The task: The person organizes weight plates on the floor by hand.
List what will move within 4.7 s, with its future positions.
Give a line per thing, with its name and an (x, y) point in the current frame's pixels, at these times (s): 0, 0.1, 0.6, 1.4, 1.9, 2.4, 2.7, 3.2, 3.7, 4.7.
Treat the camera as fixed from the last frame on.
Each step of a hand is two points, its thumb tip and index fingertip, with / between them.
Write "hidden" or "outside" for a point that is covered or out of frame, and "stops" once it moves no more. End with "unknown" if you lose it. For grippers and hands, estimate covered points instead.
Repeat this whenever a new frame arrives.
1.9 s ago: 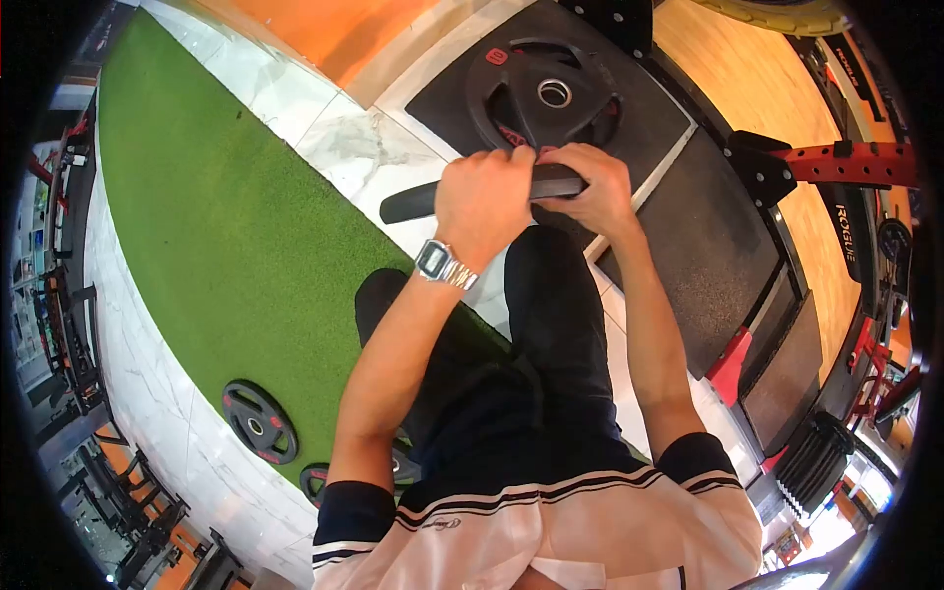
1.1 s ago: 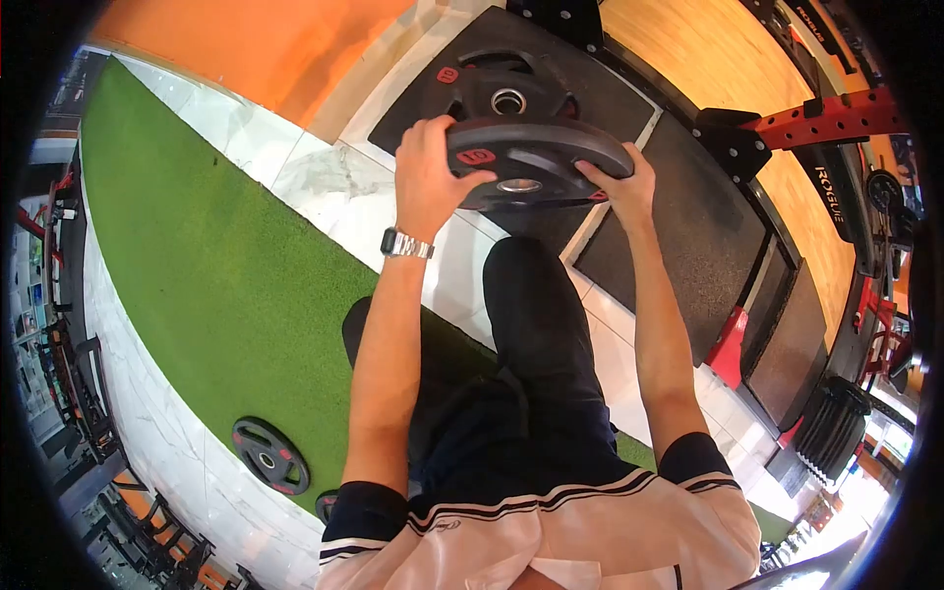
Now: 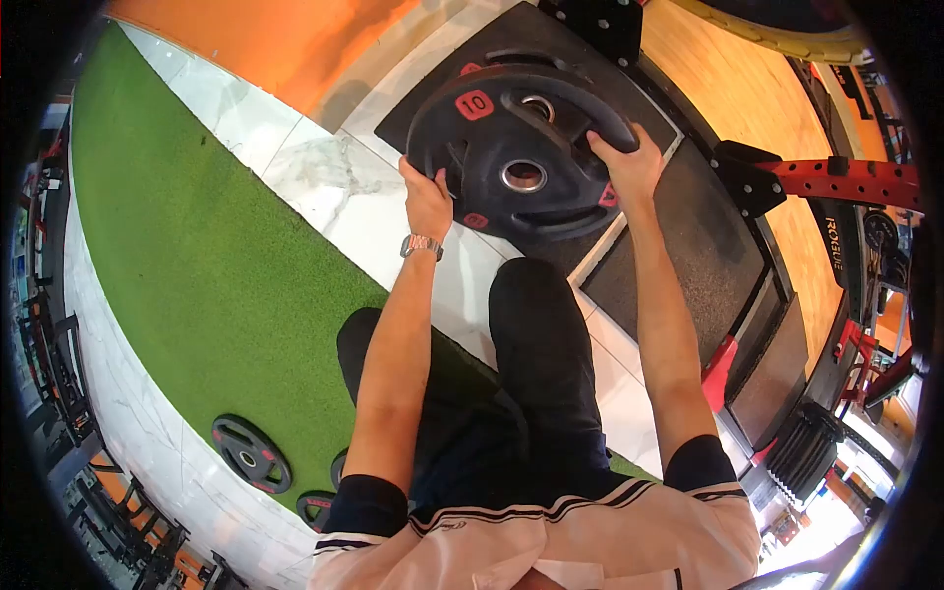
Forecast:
black 10 kg ZIVA weight plate: (522, 167) (522, 167) (514, 176) (522, 174) (527, 171) (527, 167) (526, 165) (526, 166) (539, 133) (538, 115)
left hand: (441, 172)/(405, 155) (441, 171)/(406, 153) (440, 178)/(402, 153) (441, 167)/(410, 128) (449, 155)/(422, 110) (447, 150)/(421, 124) (446, 151)/(420, 131) (446, 153)/(424, 136) (464, 148)/(434, 140) (471, 122)/(439, 103)
right hand: (590, 135)/(615, 127) (588, 134)/(612, 127) (574, 136)/(600, 130) (583, 142)/(617, 130) (585, 144)/(619, 136) (593, 148)/(622, 134) (565, 217)/(622, 197) (572, 228)/(618, 194) (596, 156)/(615, 104) (571, 167)/(618, 170)

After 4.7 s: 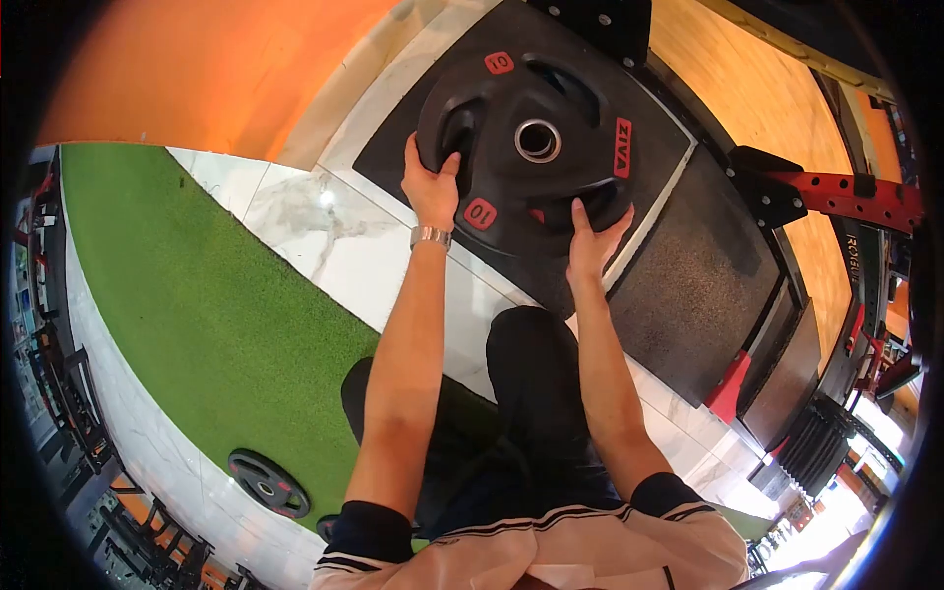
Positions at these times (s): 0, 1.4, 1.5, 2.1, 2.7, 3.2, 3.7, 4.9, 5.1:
black 10 kg ZIVA weight plate: (374, 507) (374, 507) (374, 507) (374, 507) (374, 507) (374, 507) (396, 513) (386, 522) (390, 518)
left hand: (457, 154)/(419, 133) (452, 160)/(417, 140) (454, 160)/(418, 140) (466, 166)/(414, 138) (414, 251)/(419, 238) (331, 457)/(328, 452) (397, 524)/(385, 529) (391, 522)/(390, 536) (396, 521)/(410, 532)
right hand: (576, 201)/(628, 198) (589, 188)/(634, 176) (587, 190)/(631, 176) (589, 190)/(631, 173) (492, 243)/(482, 179) (496, 230)/(484, 182) (405, 315)/(395, 275) (380, 496)/(350, 499) (377, 498)/(350, 499)

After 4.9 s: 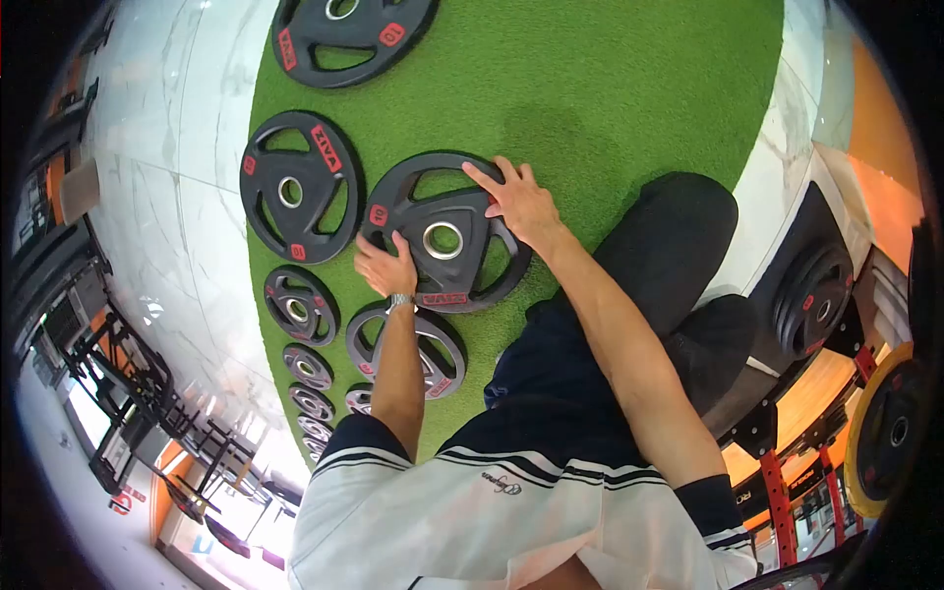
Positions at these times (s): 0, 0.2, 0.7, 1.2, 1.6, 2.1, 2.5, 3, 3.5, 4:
black 10 kg ZIVA weight plate: (443, 237) (443, 238) (437, 239) (437, 238) (441, 238) (448, 238) (435, 230) (628, 234) (688, 209) (787, 219)
left hand: (399, 231)/(357, 237) (394, 234)/(371, 259) (384, 241)/(379, 259) (386, 241)/(376, 260) (387, 240)/(374, 257) (383, 245)/(361, 253) (362, 249)/(339, 252) (535, 180)/(522, 163) (618, 239)/(590, 200) (744, 199)/(757, 149)
right hand: (490, 212)/(464, 166) (491, 210)/(467, 166) (467, 185)/(473, 148) (475, 176)/(473, 149) (465, 178)/(469, 149) (518, 229)/(504, 192) (651, 226)/(645, 196) (663, 196)/(677, 147) (674, 149)/(687, 117) (755, 171)/(768, 152)

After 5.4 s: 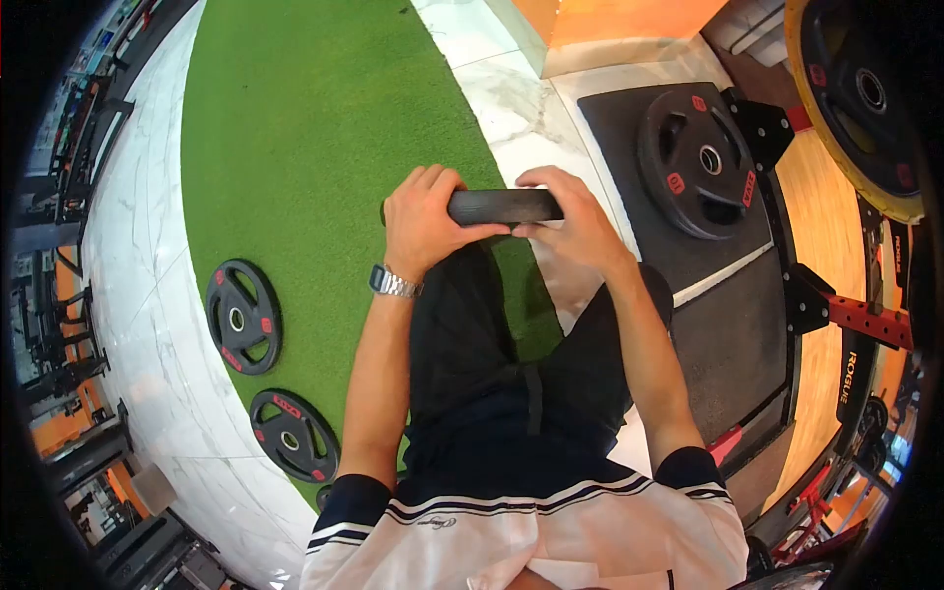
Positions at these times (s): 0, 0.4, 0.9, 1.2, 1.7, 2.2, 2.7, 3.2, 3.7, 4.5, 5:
black 10 kg ZIVA weight plate: (479, 208) (529, 210) (578, 201) (603, 205) (632, 222) (626, 238) (630, 222) (666, 237) (655, 226) (658, 228) (648, 242)
left hand: (497, 224)/(458, 196) (517, 221)/(493, 179) (612, 226)/(595, 186) (620, 231)/(647, 191) (622, 222)/(624, 207) (640, 255)/(649, 240) (640, 235)/(649, 219) (675, 246)/(685, 239) (629, 222)/(654, 193) (640, 234)/(644, 198) (599, 239)/(589, 193)
right hand: (523, 227)/(528, 189) (583, 227)/(589, 205) (620, 253)/(634, 223) (643, 246)/(647, 214) (660, 254)/(673, 218) (655, 275)/(673, 248) (658, 261)/(675, 232) (684, 265)/(699, 239) (676, 258)/(692, 229) (687, 250)/(700, 231) (689, 264)/(703, 246)

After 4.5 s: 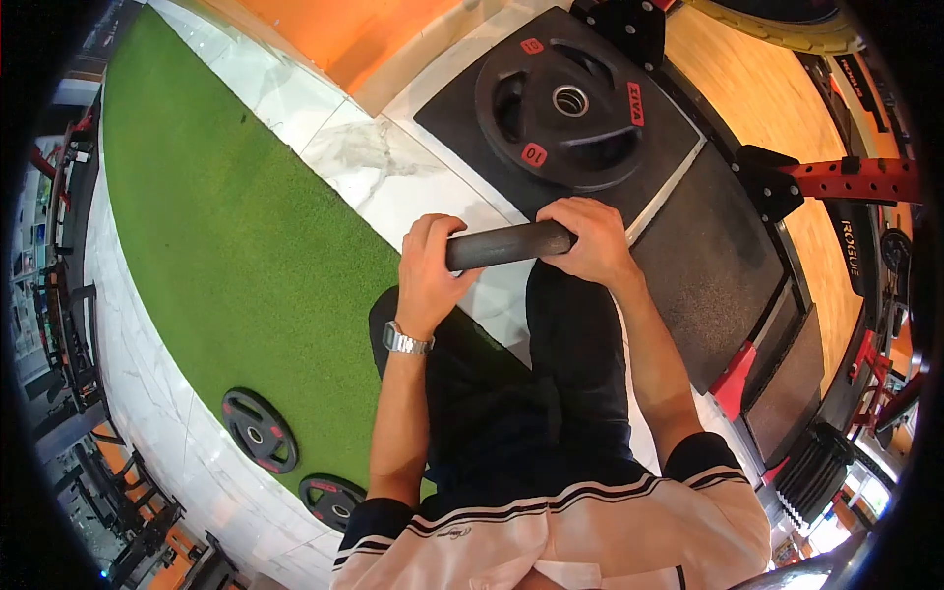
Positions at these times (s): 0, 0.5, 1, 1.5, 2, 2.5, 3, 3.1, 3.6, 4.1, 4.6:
black 10 kg ZIVA weight plate: (493, 246) (499, 258) (513, 252) (585, 233) (603, 219) (580, 193) (581, 182) stops
left hand: (479, 261)/(458, 228) (459, 273)/(425, 237) (469, 273)/(444, 251) (552, 249)/(529, 217) (536, 216)/(542, 194) (509, 175)/(511, 151) (517, 149)/(514, 124) (516, 148)/(516, 125) (517, 145)/(515, 123) stops
right hand: (545, 246)/(545, 222) (552, 260)/(553, 239) (570, 249)/(572, 229) (628, 238)/(641, 215) (651, 227)/(663, 209) (640, 186)/(650, 168) (642, 172)/(651, 154) (643, 171)/(651, 152) (644, 172)/(652, 154) (643, 164)/(664, 139) (632, 152)/(650, 124)

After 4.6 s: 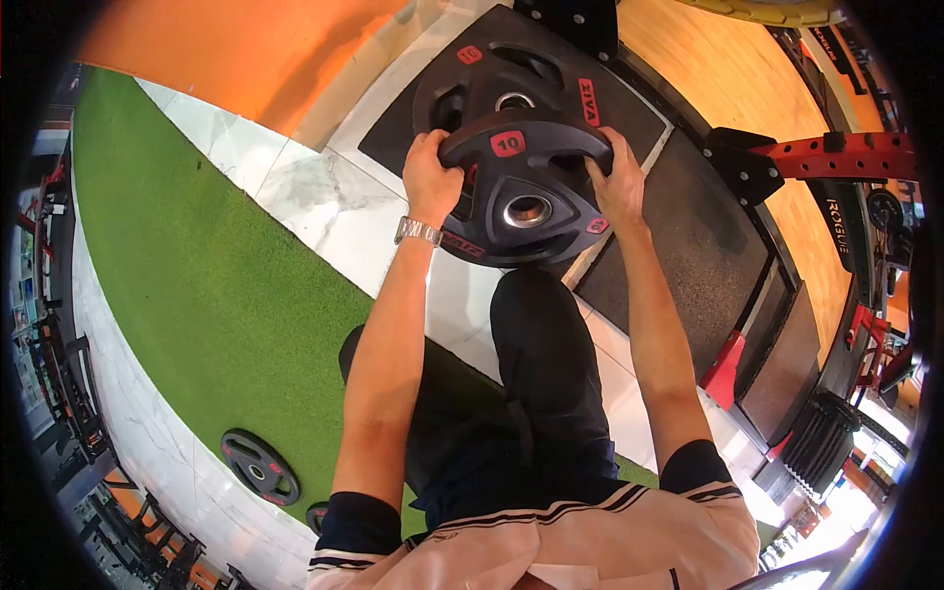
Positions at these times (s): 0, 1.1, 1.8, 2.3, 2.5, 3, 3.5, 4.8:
black 10 kg ZIVA weight plate: (527, 202) (521, 204) (531, 198) (539, 199) (541, 190) (539, 176) (536, 172) (530, 148)
left hand: (452, 167)/(449, 142) (485, 253)/(480, 245) (478, 243)/(460, 240) (485, 244)/(456, 248) (483, 224)/(450, 230) (474, 194)/(447, 214) (464, 183)/(439, 182) (486, 194)/(435, 188)
right hand: (586, 160)/(603, 127) (502, 143)/(522, 105) (551, 121)/(570, 101) (588, 121)/(594, 109) (605, 107)/(607, 105) (573, 99)/(592, 104) (580, 116)/(590, 97) (589, 131)/(601, 95)

